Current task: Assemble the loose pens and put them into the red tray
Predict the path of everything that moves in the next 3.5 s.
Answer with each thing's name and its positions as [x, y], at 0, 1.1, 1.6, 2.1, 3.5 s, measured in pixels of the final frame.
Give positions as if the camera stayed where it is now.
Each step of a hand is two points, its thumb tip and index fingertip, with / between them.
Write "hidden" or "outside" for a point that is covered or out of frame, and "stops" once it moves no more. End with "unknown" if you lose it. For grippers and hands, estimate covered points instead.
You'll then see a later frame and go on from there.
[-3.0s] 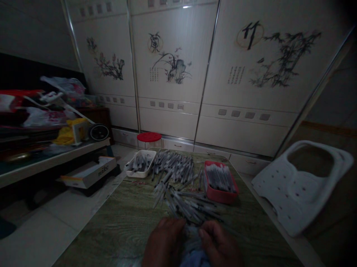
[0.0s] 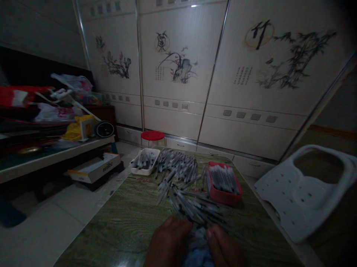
translucent gel pen: [198, 228] [182, 219] [186, 222] [187, 220] [203, 226]
left hand: [184, 240]/[197, 233] [178, 209]/[177, 221] [180, 213]/[182, 220] [182, 214]/[185, 217] [180, 224]/[178, 227]

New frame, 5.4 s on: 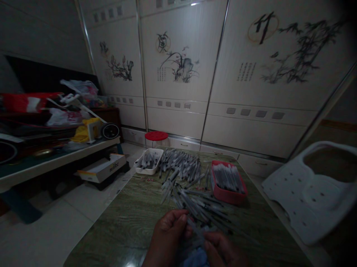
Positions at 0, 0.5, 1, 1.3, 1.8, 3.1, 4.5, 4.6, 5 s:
translucent gel pen: [195, 228] [195, 227] [205, 217] [234, 181] [229, 178] hidden hidden hidden hidden
translucent gel pen: hidden hidden hidden hidden hidden hidden [209, 224] [210, 220] [192, 216]
left hand: [189, 214]/[189, 216] [185, 212]/[186, 210] [181, 206]/[179, 200] [177, 206]/[177, 205] [174, 203]/[175, 205] unknown

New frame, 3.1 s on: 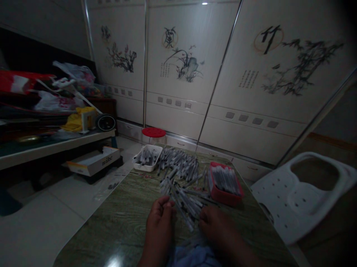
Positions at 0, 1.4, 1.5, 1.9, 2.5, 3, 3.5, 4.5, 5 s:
translucent gel pen: hidden [210, 223] [212, 220] [196, 215] [194, 211] [199, 216] [193, 211] [194, 211] [199, 216]
thin pen refill: hidden hidden hidden hidden [241, 210] [218, 214] hidden hidden hidden
right hand: [206, 222]/[203, 224] [242, 208]/[239, 206] [236, 210]/[231, 209] [211, 218]/[205, 220] [232, 208]/[226, 207] [218, 212]/[210, 210] [230, 210]/[225, 212] [235, 234]/[231, 236] [211, 220]/[212, 225]

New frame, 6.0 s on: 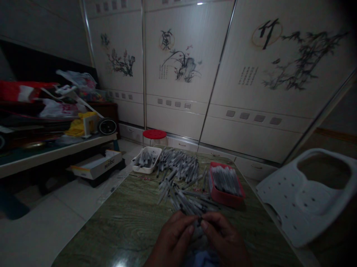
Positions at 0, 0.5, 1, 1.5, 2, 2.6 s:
translucent gel pen: [193, 220] [194, 222] [198, 226] [200, 227] stops
left hand: [194, 229]/[202, 221] [194, 231]/[203, 224] [197, 239]/[207, 234] [197, 239]/[208, 233] [196, 240]/[208, 234] [195, 241]/[207, 236]
right hand: [202, 221]/[200, 223] [203, 226]/[198, 225] [203, 227]/[206, 241] unknown

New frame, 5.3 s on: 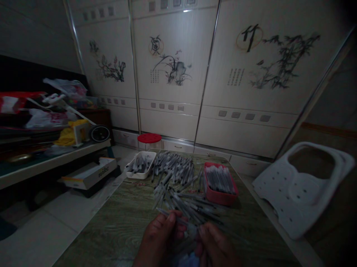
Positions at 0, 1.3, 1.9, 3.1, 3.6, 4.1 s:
translucent gel pen: [177, 220] [224, 214] [221, 217] [209, 218] [208, 219] [202, 220]
left hand: [175, 213]/[181, 216] [185, 228]/[187, 222] [185, 230]/[189, 224] [182, 212]/[183, 211] stops
right hand: [200, 222]/[195, 244] [240, 215]/[238, 225] [239, 214]/[237, 225] [234, 219]/[237, 230] [232, 218]/[236, 231] [222, 226]/[222, 234]

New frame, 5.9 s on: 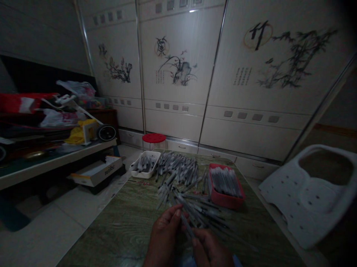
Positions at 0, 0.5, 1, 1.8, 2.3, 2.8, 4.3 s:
translucent gel pen: [187, 225] [191, 216] [216, 176] hidden hidden hidden hidden
left hand: [180, 210]/[182, 207] [177, 204]/[177, 199] [165, 202]/[165, 204] [159, 202]/[159, 203] [159, 202]/[157, 202] [163, 202]/[159, 202] [174, 203]/[176, 207]

